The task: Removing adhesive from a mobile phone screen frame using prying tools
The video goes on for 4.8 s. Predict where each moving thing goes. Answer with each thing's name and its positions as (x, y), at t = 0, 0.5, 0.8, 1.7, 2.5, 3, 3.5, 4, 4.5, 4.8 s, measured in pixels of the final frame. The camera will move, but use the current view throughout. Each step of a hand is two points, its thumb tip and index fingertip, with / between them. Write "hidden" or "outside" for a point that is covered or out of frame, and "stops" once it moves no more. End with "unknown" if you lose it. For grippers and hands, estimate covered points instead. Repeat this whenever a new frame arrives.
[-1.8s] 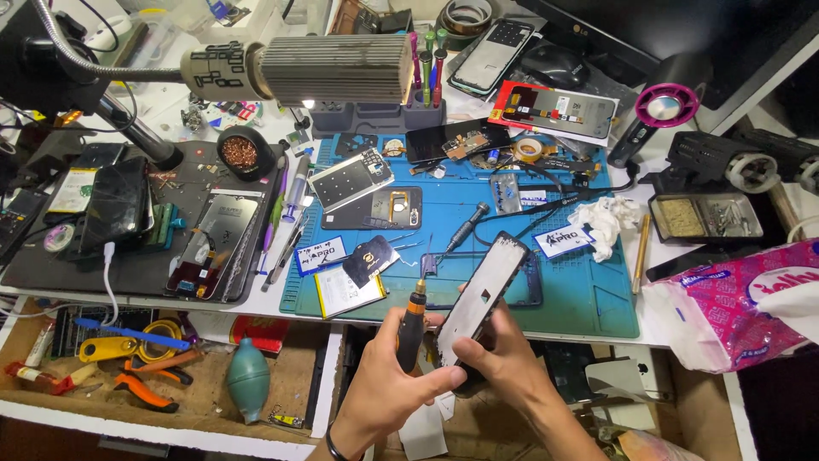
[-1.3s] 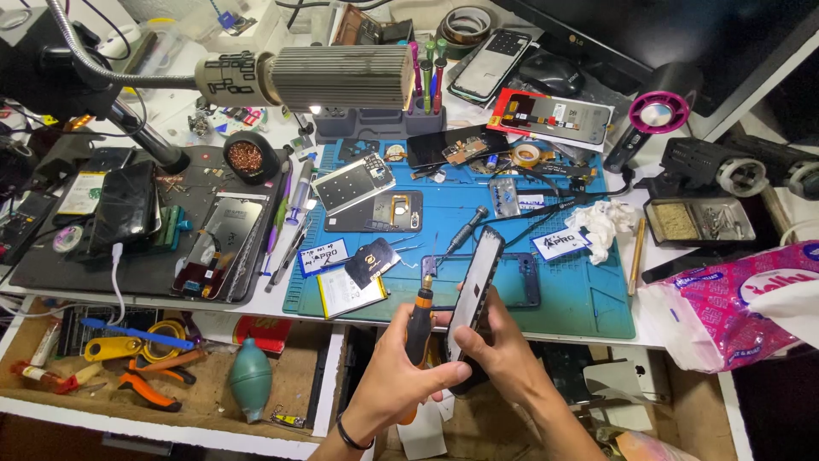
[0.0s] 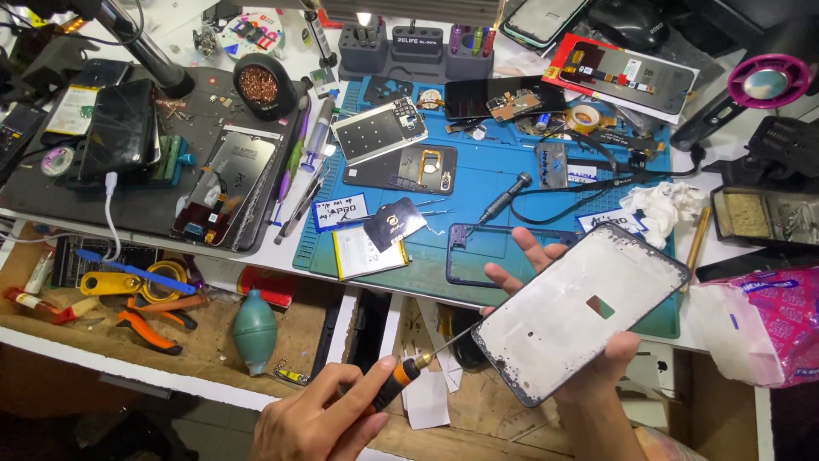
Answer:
silver phone screen frame with black rim: (578, 314) (584, 320) (576, 325) (565, 334) (563, 332) (545, 337) (545, 348) (557, 348) (551, 351) (551, 353)
black and orange screwdriver-style prying tool: (398, 379) (396, 386) (399, 380) (424, 346) (432, 345) (459, 325) (458, 317) (433, 330) (433, 305) (432, 292)
left hand: (382, 407)/(387, 357) (375, 408)/(386, 364) (380, 404)/(389, 359) (404, 371)/(417, 324) (414, 378)/(419, 328) (442, 358)/(446, 305) (441, 347)/(443, 298) (414, 349)/(423, 308) (416, 324)/(424, 284) (416, 317)/(421, 272)
right hand: (632, 351)/(551, 254) (639, 360)/(553, 258) (631, 363)/(535, 261) (606, 370)/(542, 243) (589, 380)/(534, 269) (567, 386)/(525, 255) (582, 385)/(514, 262) (615, 360)/(502, 269) (608, 363)/(492, 281) (605, 364)/(488, 288)

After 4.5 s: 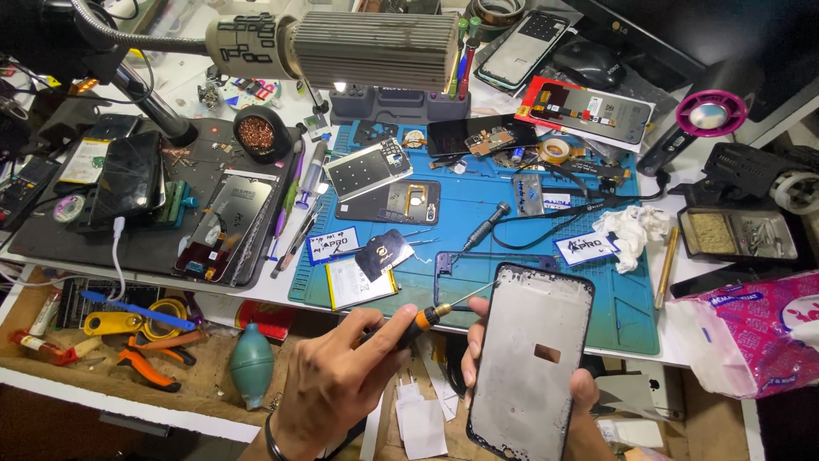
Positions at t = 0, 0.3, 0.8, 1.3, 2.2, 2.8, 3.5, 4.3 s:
silver phone screen frame with black rim: (529, 362) (528, 365) (546, 358) (541, 362) (540, 361) (536, 366) (542, 365) (512, 359)
black and orange screwdriver-style prying tool: (418, 324) (417, 312) (395, 306) (405, 290) (412, 301) (405, 290) (406, 288) (439, 327)
left hand: (403, 343)/(409, 305) (403, 336)/(406, 294) (382, 329)/(386, 290) (393, 314)/(399, 279) (397, 314)/(407, 283) (381, 294)/(403, 278) (386, 299)/(403, 278) (424, 364)/(428, 307)
right hand: (577, 370)/(473, 300) (575, 371)/(470, 307) (605, 351)/(484, 304) (599, 351)/(477, 315) (594, 337)/(473, 319) (587, 338)/(468, 330) (593, 336)/(468, 333) (554, 370)/(477, 298)

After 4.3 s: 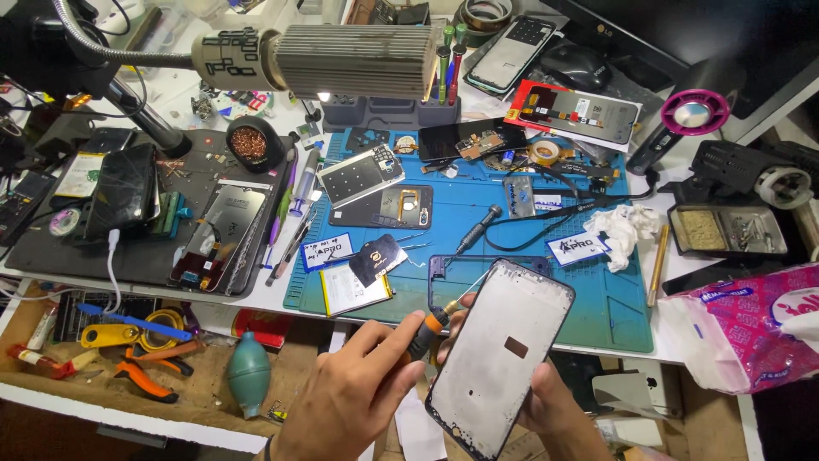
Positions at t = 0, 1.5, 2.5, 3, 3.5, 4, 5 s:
black and orange screwdriver-style prying tool: (430, 329) (409, 308) (426, 336) (422, 326) (411, 321) (416, 319) (421, 348)
left hand: (416, 366)/(418, 310) (393, 332)/(399, 290) (409, 373)/(415, 317) (407, 361)/(412, 305) (393, 351)/(399, 304) (398, 355)/(403, 302) (403, 383)/(409, 330)
right hand: (540, 368)/(466, 299) (575, 355)/(463, 320) (553, 367)/(473, 299) (550, 376)/(464, 307) (572, 356)/(474, 301) (559, 365)/(473, 301) (529, 380)/(482, 298)

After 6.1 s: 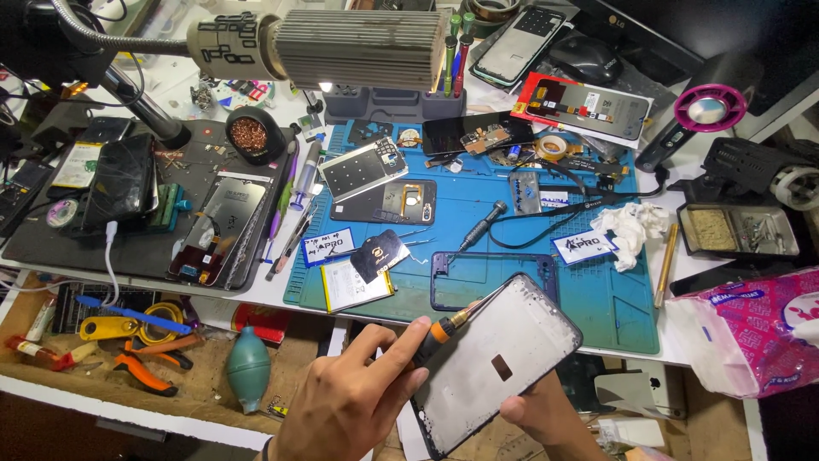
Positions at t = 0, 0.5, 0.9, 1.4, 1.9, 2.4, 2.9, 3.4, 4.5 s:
silver phone screen frame with black rim: (493, 365) (491, 366) (523, 345) (531, 343) (528, 346) (536, 341) (530, 347) (528, 350) (525, 353)
black and orange screwdriver-style prying tool: (435, 337) (436, 331) (391, 361) (355, 395) (361, 388) (346, 400) (352, 398) stops
left hand: (419, 371)/(423, 318) (419, 362)/(423, 311) (373, 389)/(377, 343) (335, 418)/(341, 378) (340, 413)/(348, 371) (324, 425)/(334, 383) (331, 420)/(340, 381) (337, 416)/(347, 377) (337, 418)/(348, 378)
right hand: (506, 395)/(490, 329) (513, 390)/(494, 316) (555, 375)/(505, 289) (555, 380)/(516, 290) (557, 377)/(514, 289) (565, 373)/(518, 290) (564, 377)/(513, 291) (556, 384)/(511, 294) (560, 377)/(509, 289)

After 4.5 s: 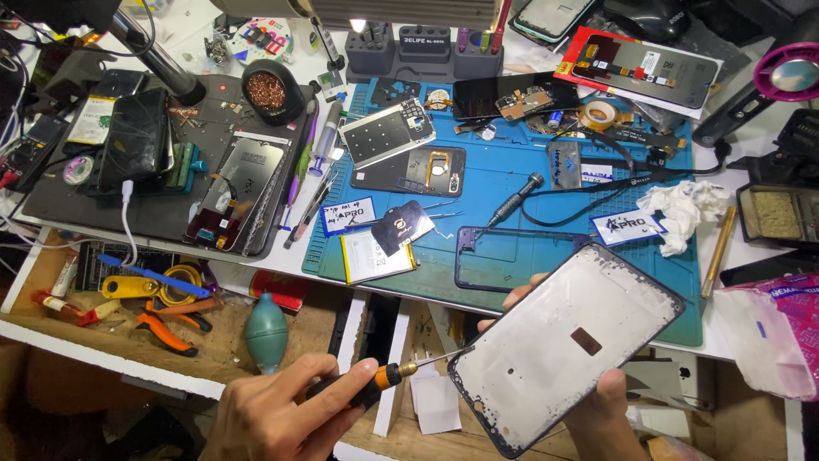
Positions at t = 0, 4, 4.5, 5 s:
silver phone screen frame with black rim: (566, 348) (539, 372) (532, 378) (569, 371)
black and orange screwdriver-style prying tool: (379, 380) (424, 328) (432, 323) (423, 334)
left hand: (357, 401)/(370, 361) (407, 354)/(413, 310) (413, 345)/(419, 303) (406, 351)/(413, 317)
right hand: (611, 381)/(548, 276) (581, 413)/(498, 315) (586, 420)/(487, 326) (629, 385)/(501, 332)

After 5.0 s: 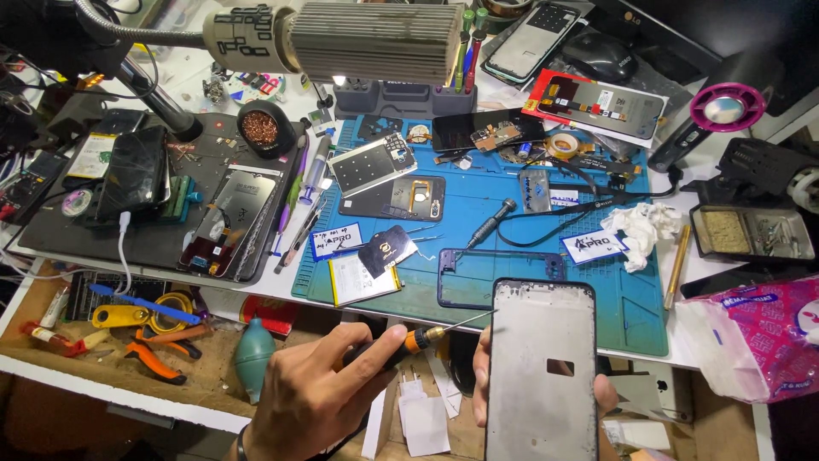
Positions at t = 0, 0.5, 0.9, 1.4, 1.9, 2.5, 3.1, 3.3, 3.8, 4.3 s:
silver phone screen frame with black rim: (543, 374) (532, 387) (532, 368) (554, 340) (547, 351) (542, 354) (533, 357) (532, 360) (544, 344) (542, 353)
black and orange screwdriver-style prying tool: (408, 343) (402, 332) (391, 334) (365, 395) (371, 390) (377, 386) (387, 383) (390, 381) (355, 388) (357, 391)
left hand: (393, 360)/(399, 327) (383, 347)/(393, 315) (377, 359)/(378, 319) (347, 414)/(353, 379) (352, 414)/(358, 373) (358, 411)/(366, 370) (366, 405)/(374, 363) (370, 403)/(376, 362) (336, 412)/(343, 372) (335, 411)/(345, 373)
right hand: (594, 383)/(481, 342) (591, 398)/(474, 351) (592, 387)/(492, 326) (587, 365)/(541, 285) (571, 383)/(531, 292) (569, 386)/(526, 295) (559, 391)/(517, 298) (556, 391)/(515, 300) (566, 374)/(530, 295) (546, 394)/(529, 302)

